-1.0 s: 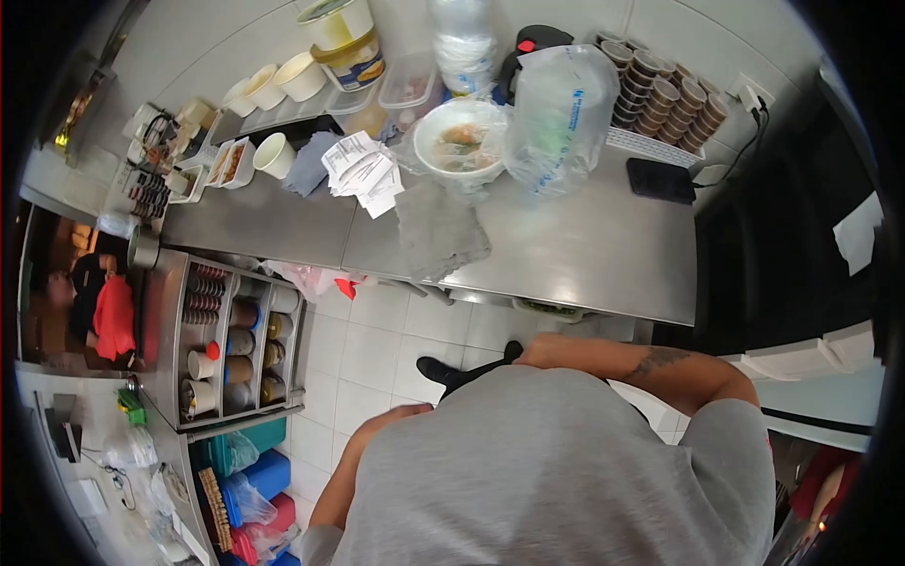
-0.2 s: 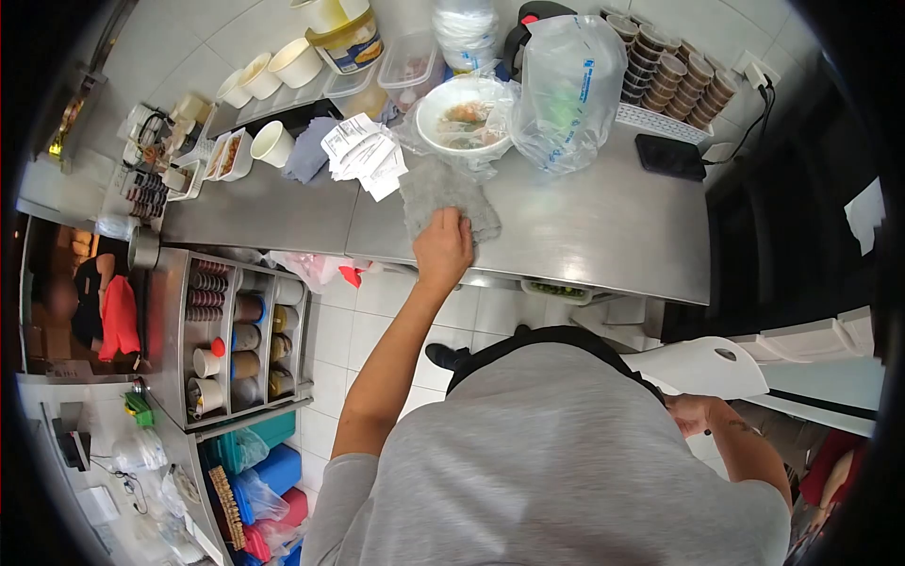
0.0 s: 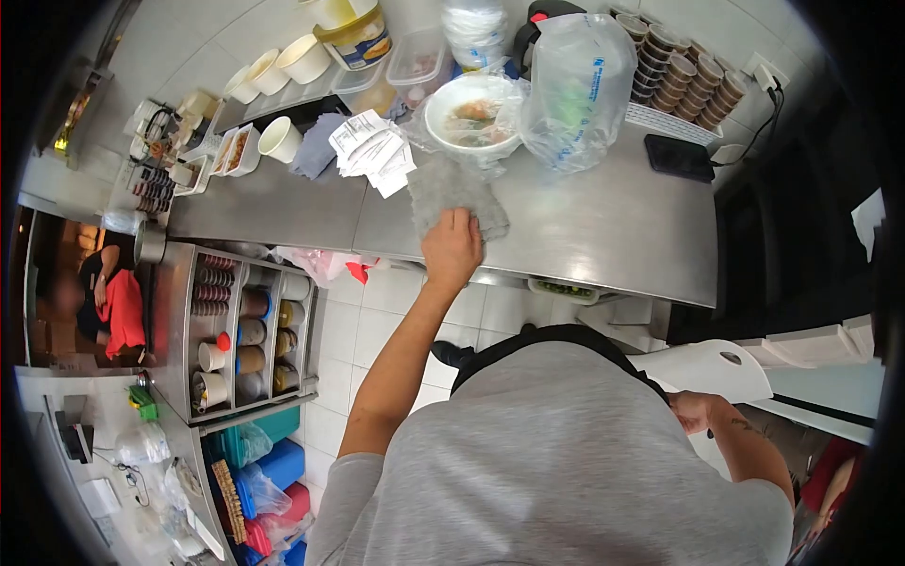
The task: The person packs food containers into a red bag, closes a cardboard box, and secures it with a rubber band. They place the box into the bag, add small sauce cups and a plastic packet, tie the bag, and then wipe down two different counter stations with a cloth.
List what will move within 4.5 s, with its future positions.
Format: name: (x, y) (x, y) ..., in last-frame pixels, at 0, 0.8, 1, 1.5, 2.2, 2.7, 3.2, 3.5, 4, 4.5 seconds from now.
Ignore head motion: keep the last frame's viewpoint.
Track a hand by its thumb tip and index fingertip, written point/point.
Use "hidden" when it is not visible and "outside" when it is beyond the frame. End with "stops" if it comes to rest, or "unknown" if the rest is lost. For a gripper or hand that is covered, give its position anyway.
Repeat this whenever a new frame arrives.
right hand: (656, 402)/(644, 414) (673, 418)/(665, 426) (673, 414)/(667, 424) (676, 417)/(669, 429) (678, 423)/(671, 435) unknown

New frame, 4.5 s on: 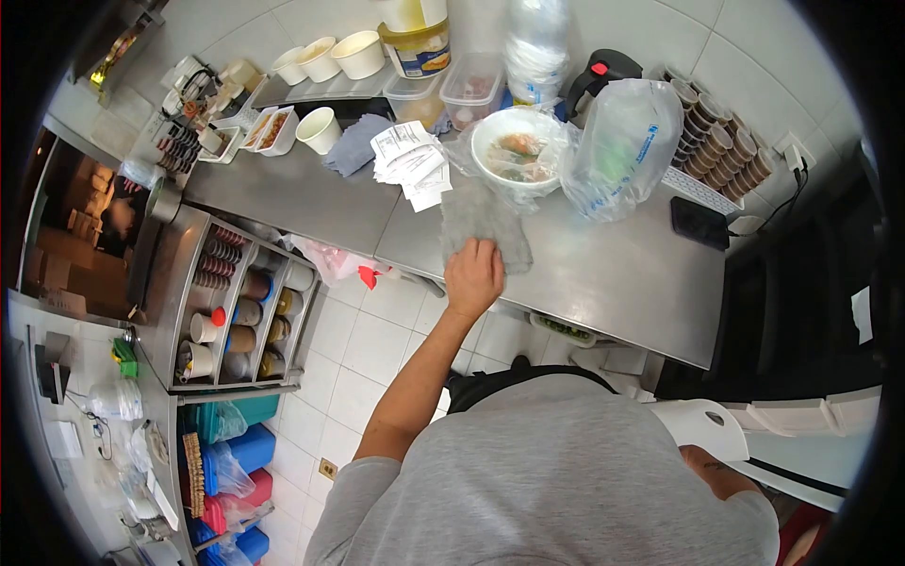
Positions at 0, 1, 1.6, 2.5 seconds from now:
left hand: (497, 254)/(493, 252) (360, 390)/(362, 395) (291, 478)/(310, 486) (197, 468)/(197, 465)
right hand: (649, 462)/(641, 469) (452, 386)/(454, 367) (295, 436)/(296, 426) (158, 432)/(160, 432)

